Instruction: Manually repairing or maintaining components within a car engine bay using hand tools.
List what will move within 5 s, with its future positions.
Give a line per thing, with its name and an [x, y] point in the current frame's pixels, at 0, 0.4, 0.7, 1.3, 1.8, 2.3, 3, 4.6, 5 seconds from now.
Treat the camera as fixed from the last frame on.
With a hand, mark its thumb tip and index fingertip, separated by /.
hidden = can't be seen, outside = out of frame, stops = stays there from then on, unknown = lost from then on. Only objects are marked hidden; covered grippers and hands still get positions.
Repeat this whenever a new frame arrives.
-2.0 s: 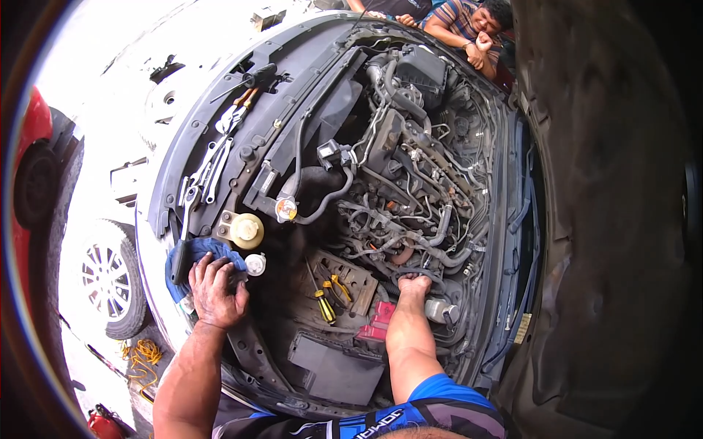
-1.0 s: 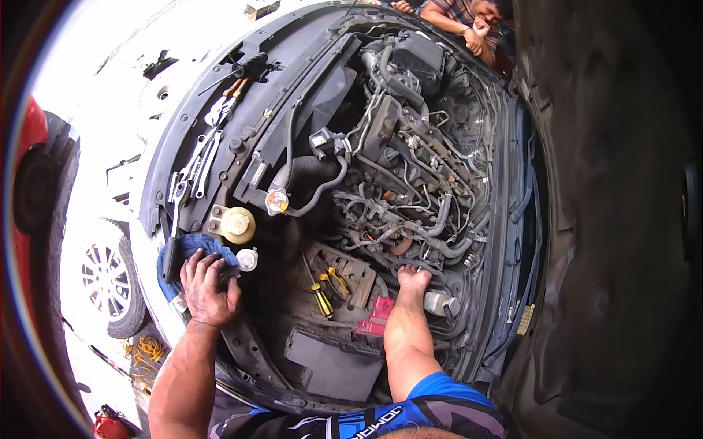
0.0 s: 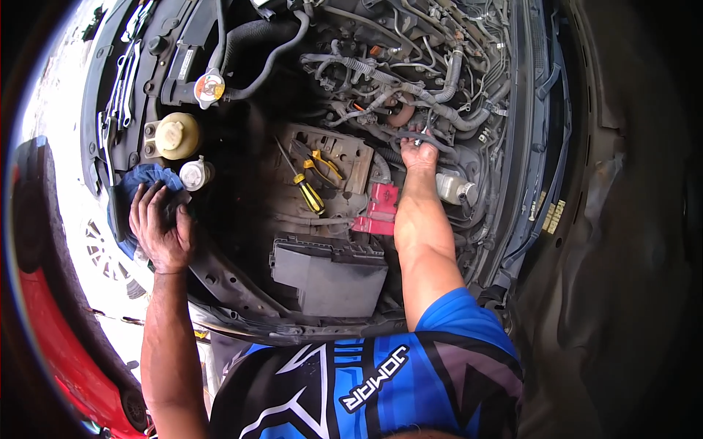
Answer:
silver socket extension bar: [418, 139] [418, 136] [420, 136] [419, 138] [416, 146] [410, 161] [524, 226] [527, 176] [130, 127]
left hand: [178, 205]/[163, 186] [176, 206]/[160, 188] [177, 206]/[159, 188] [178, 206]/[160, 187] [177, 205]/[159, 188] [178, 201]/[161, 182] [175, 198]/[159, 181] [185, 206]/[167, 189] [194, 202]/[175, 183]
right hand: [427, 127]/[424, 123] [426, 121]/[426, 119] [430, 120]/[431, 115] [430, 119]/[433, 116] [426, 128]/[425, 123] [403, 158]/[411, 147] [514, 228]/[527, 217] [518, 174]/[511, 173] [160, 130]/[174, 103]

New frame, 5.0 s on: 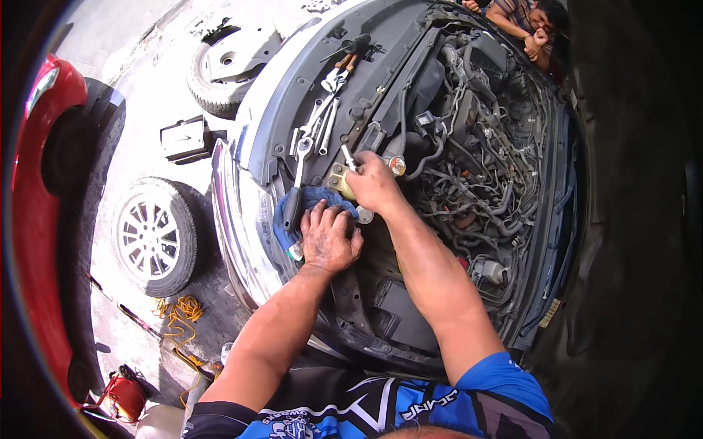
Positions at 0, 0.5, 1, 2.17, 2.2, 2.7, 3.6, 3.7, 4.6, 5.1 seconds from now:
silver socket extension bar: [349, 159] [339, 140] stops
yellow and black screwdriver: [397, 247] [396, 246] [396, 244] [461, 263] [465, 262] [466, 259] [464, 252] [466, 252] [470, 249] [460, 252]
left hand: [354, 231]/[345, 212] [357, 232]/[346, 211] [351, 232]/[343, 213] [343, 217]/[335, 197] [341, 217]/[333, 198] [343, 220]/[333, 201] [347, 220]/[338, 202] [345, 221]/[337, 203] stops
right hand: [349, 172]/[356, 159] [352, 155]/[360, 144] [389, 259]/[398, 255] [462, 264]/[461, 264] [460, 262]/[459, 262] [462, 262]/[463, 259] [457, 251]/[458, 254] [459, 248]/[457, 253] [473, 243]/[468, 243] [449, 264]/[442, 265]

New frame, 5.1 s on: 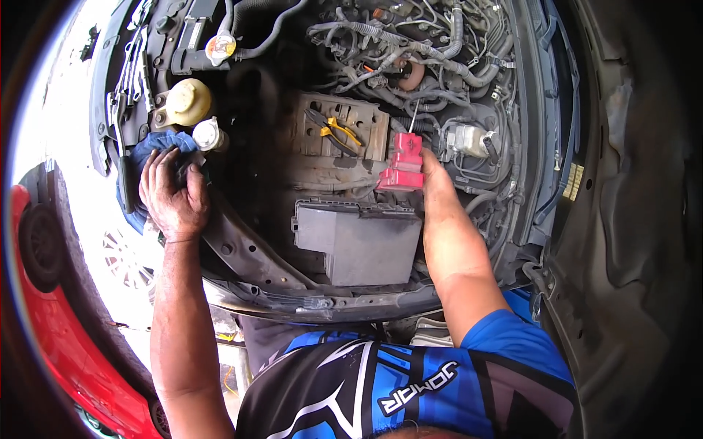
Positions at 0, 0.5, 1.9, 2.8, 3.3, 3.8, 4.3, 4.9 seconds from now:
yellow and black screwdriver: [412, 124] [368, 146] [336, 139] stops
gray engine wiring harness: hidden hidden [416, 53] [422, 52] [423, 55] [426, 54] [425, 49] [428, 45]
right hand: [406, 144]/[397, 147] [362, 152]/[356, 158] [438, 48]/[454, 56] [444, 47]/[458, 58] [444, 48]/[461, 59] [444, 47]/[461, 58] [443, 42]/[462, 54] [445, 38]/[464, 53]

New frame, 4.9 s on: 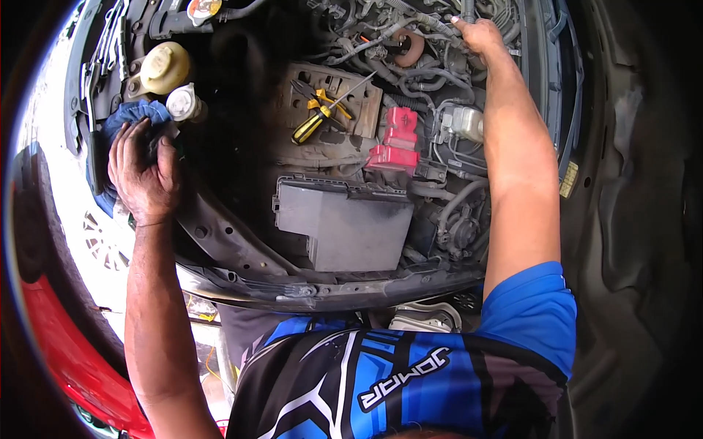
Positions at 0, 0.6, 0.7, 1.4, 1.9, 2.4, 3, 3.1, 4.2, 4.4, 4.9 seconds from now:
gray engine wiring harness: [433, 23] [439, 22] [440, 20] [436, 17] [430, 19] [440, 23] [431, 27] [431, 28] [411, 25] [429, 28] [426, 27]
right hand: [452, 17]/[470, 36] [460, 22]/[475, 36] [460, 21]/[475, 36] [461, 17]/[475, 37] [452, 17]/[469, 35] [462, 25]/[476, 33] [455, 26]/[474, 34] [457, 27]/[476, 36] [413, 44]/[418, 33] [451, 44]/[468, 36] [440, 53]/[467, 37]

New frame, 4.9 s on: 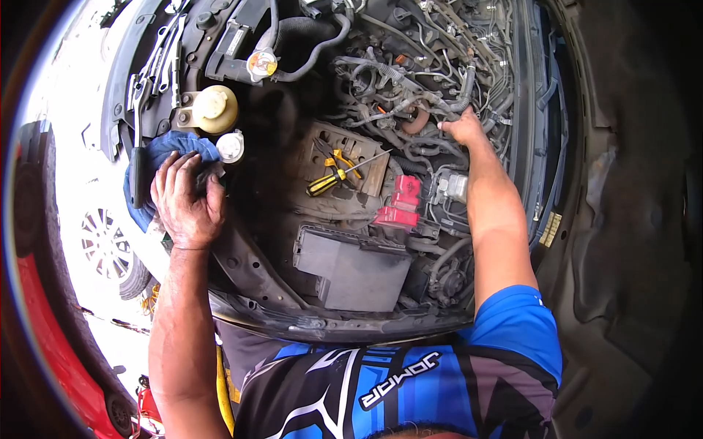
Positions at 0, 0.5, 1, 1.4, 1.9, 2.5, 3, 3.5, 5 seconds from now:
gray engine wiring harness: [432, 98] [432, 99] [433, 99] [432, 100] [430, 99] [433, 97] [431, 99] [466, 88] [444, 84]
left hand: [210, 175]/[197, 153] [210, 174]/[197, 153] [211, 176]/[199, 154] [209, 175]/[193, 153] [375, 150]/[363, 127] [363, 158]/[364, 143] [376, 161]/[381, 154] [382, 130]/[393, 112] [437, 78]/[437, 95]
right hand: [442, 123]/[466, 107] [440, 116]/[467, 108] [447, 119]/[467, 108] [447, 120]/[465, 108] [441, 118]/[462, 109] [448, 120]/[466, 112] [445, 121]/[462, 114] [471, 115]/[471, 105] [489, 117]/[485, 123]

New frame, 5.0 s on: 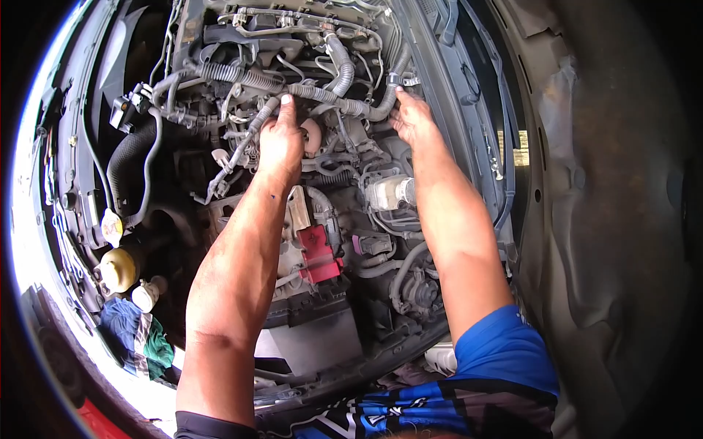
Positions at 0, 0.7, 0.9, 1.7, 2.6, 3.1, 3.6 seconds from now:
gray engine wiring harness: [301, 90] [298, 68] [311, 45] [403, 26] outside [360, 9] [360, 9]
left hand: [279, 96]/[296, 110] [281, 67]/[297, 92] [291, 39]/[297, 65] [306, 115]/[282, 90] [163, 351]/[142, 335] [167, 340]/[138, 328] [172, 344]/[145, 328]
right hand: [387, 85]/[389, 92] [401, 92]/[395, 89] [405, 127]/[399, 109] [447, 29]/[433, 31] [455, 13]/[440, 12] [385, 174]/[382, 170] [305, 357]/[304, 336]

